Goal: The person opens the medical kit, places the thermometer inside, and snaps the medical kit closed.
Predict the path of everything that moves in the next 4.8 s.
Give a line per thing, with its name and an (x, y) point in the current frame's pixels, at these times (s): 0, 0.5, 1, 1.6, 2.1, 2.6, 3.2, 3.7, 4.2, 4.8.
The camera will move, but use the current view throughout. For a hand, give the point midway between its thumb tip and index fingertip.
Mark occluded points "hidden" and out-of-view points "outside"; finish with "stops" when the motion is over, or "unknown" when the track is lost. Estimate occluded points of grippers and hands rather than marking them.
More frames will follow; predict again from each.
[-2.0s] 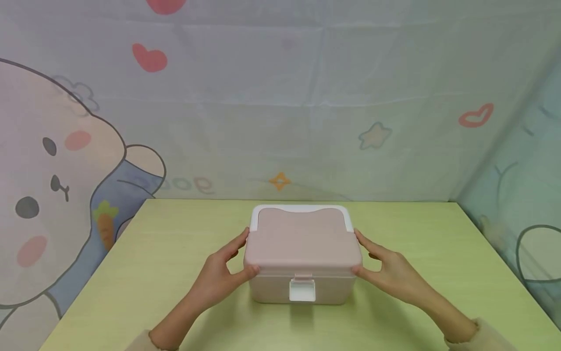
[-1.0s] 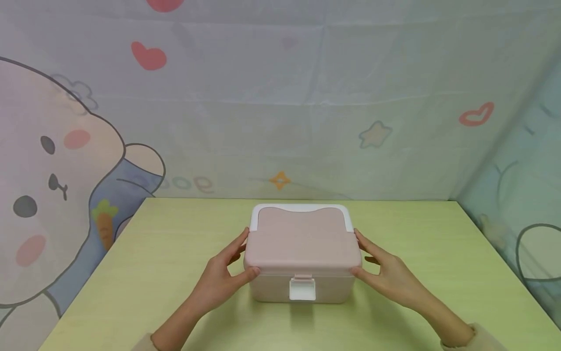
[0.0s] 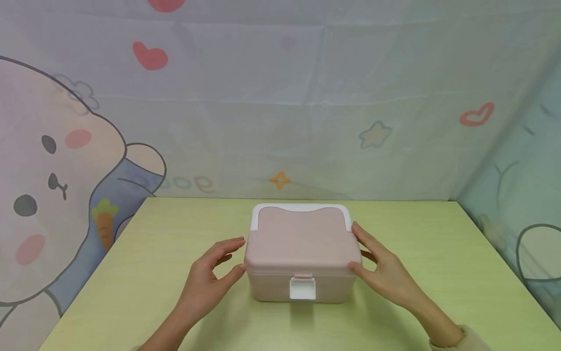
left hand: (246, 249) (247, 261) (265, 280) (279, 287) (289, 288) (291, 286) (292, 283) stops

